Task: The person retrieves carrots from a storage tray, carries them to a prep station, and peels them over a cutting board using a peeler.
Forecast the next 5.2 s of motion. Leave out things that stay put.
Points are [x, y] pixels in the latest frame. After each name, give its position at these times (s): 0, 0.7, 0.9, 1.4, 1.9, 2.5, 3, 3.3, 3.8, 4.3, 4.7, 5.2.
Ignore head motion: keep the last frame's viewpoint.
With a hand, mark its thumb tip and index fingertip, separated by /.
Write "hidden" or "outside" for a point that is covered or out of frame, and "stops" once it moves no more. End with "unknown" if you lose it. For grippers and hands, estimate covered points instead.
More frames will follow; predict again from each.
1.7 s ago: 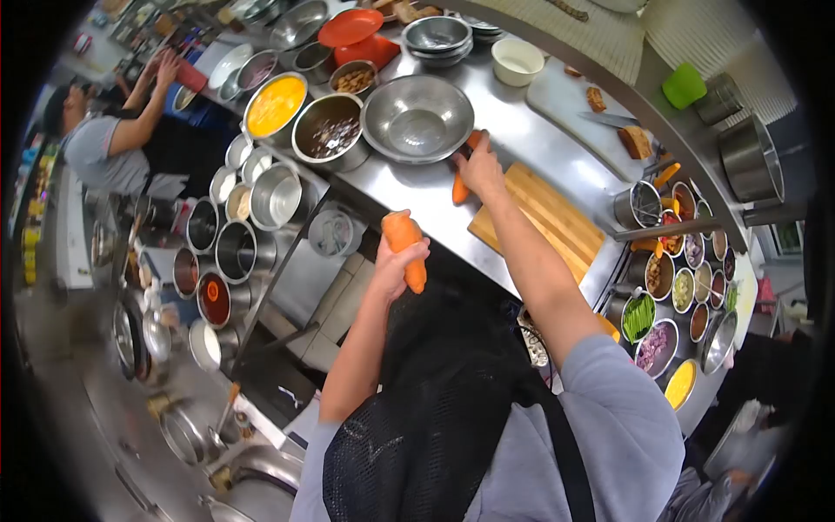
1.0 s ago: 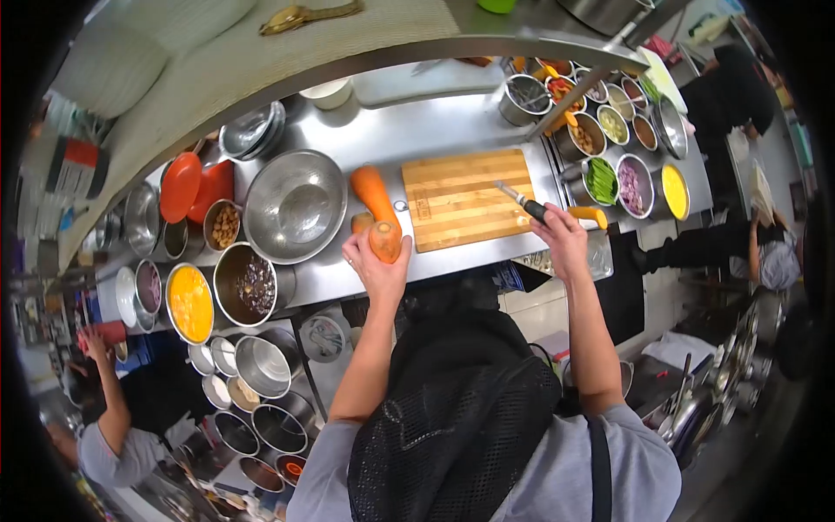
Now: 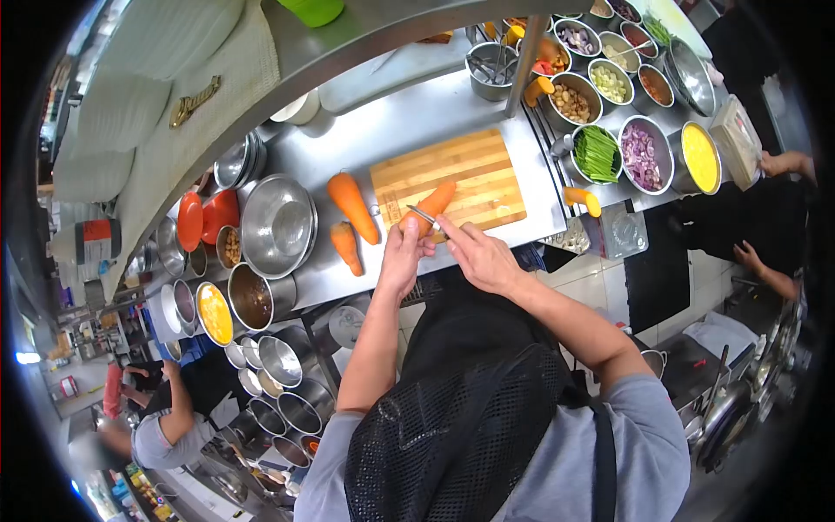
long orange carrot: [429, 209] [410, 214] [408, 213] [408, 216] stops
black-handled peeler: [437, 226] [456, 195] [432, 203] [461, 194] [438, 213] [456, 201] [452, 202] [418, 228] [421, 226] [428, 215] [458, 204] [456, 203]
left hand: [412, 218]/[421, 221] [396, 227]/[389, 221] [395, 226]/[385, 220] [402, 237]/[383, 224] [403, 241]/[383, 228] [402, 246]/[379, 229] [401, 250]/[378, 232] [400, 242]/[380, 230] [405, 248]/[383, 233] [406, 245]/[384, 228] [404, 253]/[384, 231] [408, 245]/[388, 224]
right hand: [456, 244]/[445, 214] [469, 211]/[463, 189] [447, 223]/[438, 198] [473, 211]/[468, 191] [449, 233]/[443, 209] [466, 221]/[463, 197] [462, 222]/[462, 199] [435, 244]/[424, 219] [435, 247]/[427, 223] [441, 240]/[433, 212] [465, 222]/[459, 197] [466, 219]/[461, 197]

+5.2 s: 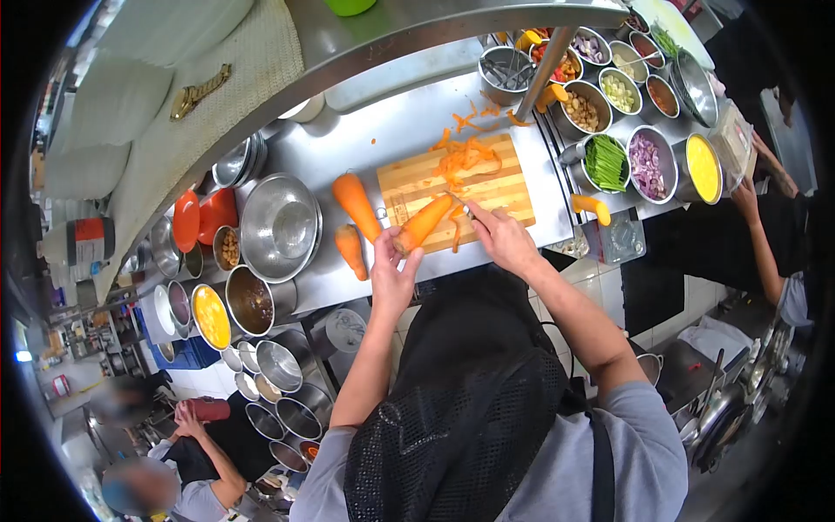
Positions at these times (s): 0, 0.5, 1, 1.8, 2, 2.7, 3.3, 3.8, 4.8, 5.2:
black-handled peeler: [467, 209] [469, 201] [433, 228] [438, 227] [470, 201] [450, 194] [439, 195] [427, 229] [468, 200] [464, 202]
left hand: [418, 251]/[398, 229] [418, 251]/[392, 233] [418, 249]/[393, 228] [416, 254]/[396, 229] [413, 254]/[394, 229] [412, 235]/[391, 209] [401, 219]/[386, 207] [408, 230]/[392, 222] [411, 243]/[389, 227] [414, 242]/[390, 223]
right hand: [478, 224]/[473, 202] [478, 221]/[475, 195] [447, 249]/[436, 222] [453, 245]/[444, 220] [479, 216]/[474, 194] [457, 212]/[454, 185] [445, 213]/[442, 186] [443, 244]/[435, 216] [478, 214]/[475, 192] [474, 215]/[472, 197]

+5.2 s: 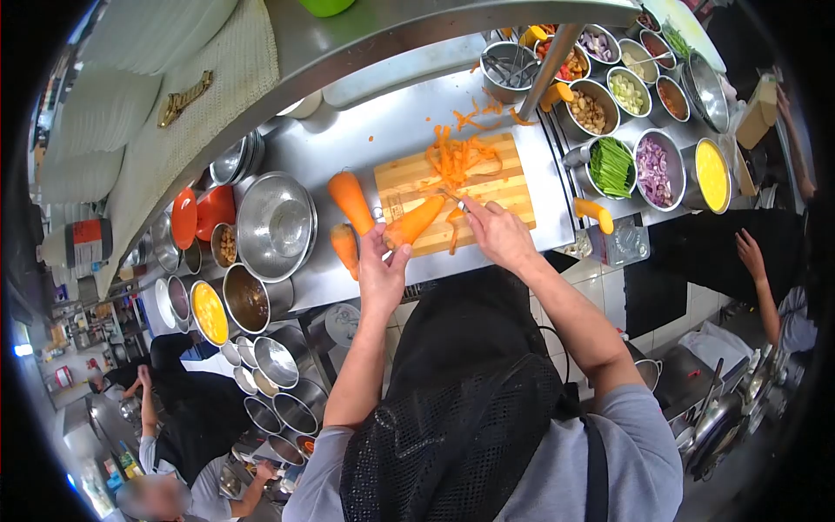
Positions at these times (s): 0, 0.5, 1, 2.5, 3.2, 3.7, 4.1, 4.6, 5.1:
long orange carrot: [414, 223] [412, 225] [412, 228] [414, 229] [417, 225] [420, 225] [428, 206] [422, 213] [421, 232]
black-handled peeler: [462, 205] [457, 208] [448, 207] [448, 209] [466, 198] [465, 201] [489, 204] [462, 203] [450, 213]
left hand: [408, 246]/[385, 226] [399, 248]/[379, 229] [402, 254]/[381, 236] [409, 260]/[386, 240] [409, 260]/[395, 240] [403, 263]/[400, 242] [434, 222]/[420, 193] [422, 227]/[399, 212] [415, 229]/[420, 243]
right hand: [472, 218]/[470, 200] [468, 224]/[464, 201] [462, 227]/[458, 204] [464, 225]/[461, 202] [475, 217]/[472, 193] [471, 218]/[469, 195] [499, 219]/[499, 200] [475, 224]/[470, 195] [469, 230]/[462, 206]

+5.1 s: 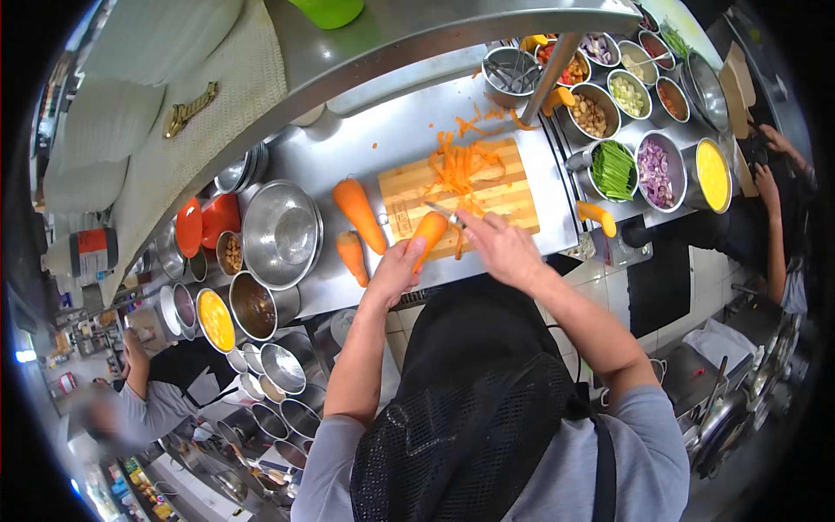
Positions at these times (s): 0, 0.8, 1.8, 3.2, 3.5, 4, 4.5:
black-handled peeler: [455, 219] [462, 208] [466, 206] [465, 204] [462, 211] [447, 229] [445, 227]
left hand: [421, 236]/[426, 249] [425, 238]/[422, 247] [434, 245]/[414, 227] [433, 261]/[421, 237] [433, 259]/[418, 234] [434, 243]/[414, 232] [435, 247]/[415, 235]
right hand: [474, 236]/[467, 212] [476, 225]/[469, 205] [478, 220]/[471, 202] [472, 221]/[463, 204] [476, 222]/[468, 205] [463, 245]/[455, 225] [462, 242]/[453, 222]

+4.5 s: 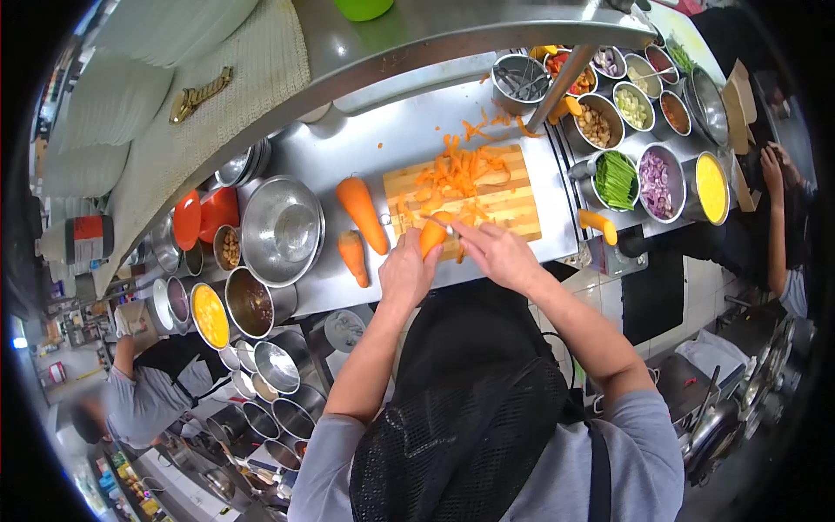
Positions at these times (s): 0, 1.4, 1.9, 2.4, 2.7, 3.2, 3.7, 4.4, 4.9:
long orange carrot: [433, 235] [444, 234] [444, 234] [444, 234] [444, 234] [443, 234] [434, 230] [434, 214] [463, 210]
black-handled peeler: [450, 230] [472, 210] [477, 220] [478, 212] [475, 203] [478, 208] [483, 209] [510, 223] [501, 172]
left hand: [438, 249]/[419, 237] [437, 261]/[431, 234] [448, 253]/[432, 234] [445, 253]/[433, 232] [443, 257]/[433, 236] [436, 262]/[438, 245] [430, 253]/[421, 223] [425, 205]/[444, 215] [444, 211]/[437, 215]
right hand: [467, 246]/[458, 225] [487, 222]/[481, 204] [483, 242]/[474, 220] [487, 231]/[478, 212] [478, 230]/[469, 211] [489, 219]/[483, 201] [496, 219]/[492, 204] [510, 234]/[513, 228] [473, 196]/[489, 185]

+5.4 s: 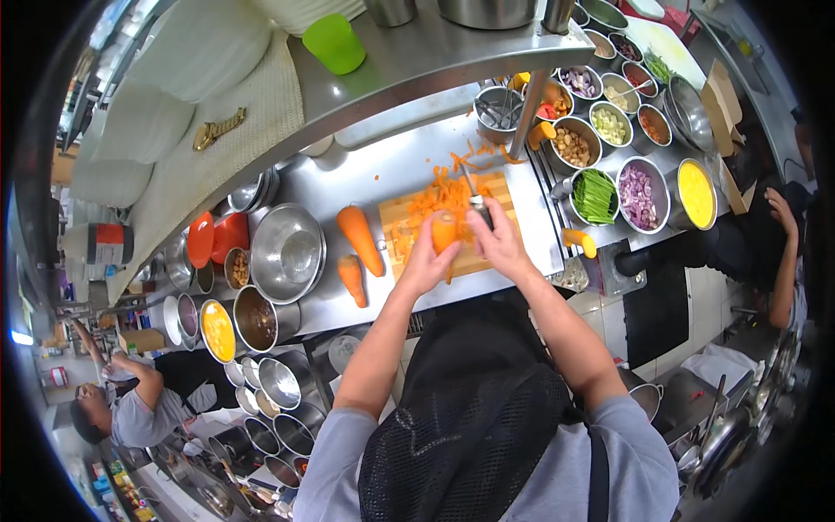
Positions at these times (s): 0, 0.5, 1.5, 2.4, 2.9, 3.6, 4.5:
long orange carrot: [444, 235] [411, 250] [370, 204] [373, 226] stops
black-handled peeler: [478, 204] [499, 238] [492, 262] [512, 236] [510, 240] [530, 253] [551, 289]
bunch of carrot peel scraps: hidden hidden [454, 201] [454, 201] [499, 235] [520, 163] [551, 164]
left hand: [459, 243]/[440, 211] [427, 234]/[413, 222] [381, 196]/[360, 179] [452, 215]/[446, 214] [492, 226]/[488, 231] [490, 176]/[477, 160] [492, 175]/[489, 167]
right hand: [467, 218]/[472, 204] [505, 231]/[491, 239] [491, 248]/[493, 273] [500, 240]/[515, 251] [504, 251]/[510, 243] [521, 264]/[532, 260] [543, 301]/[552, 299]

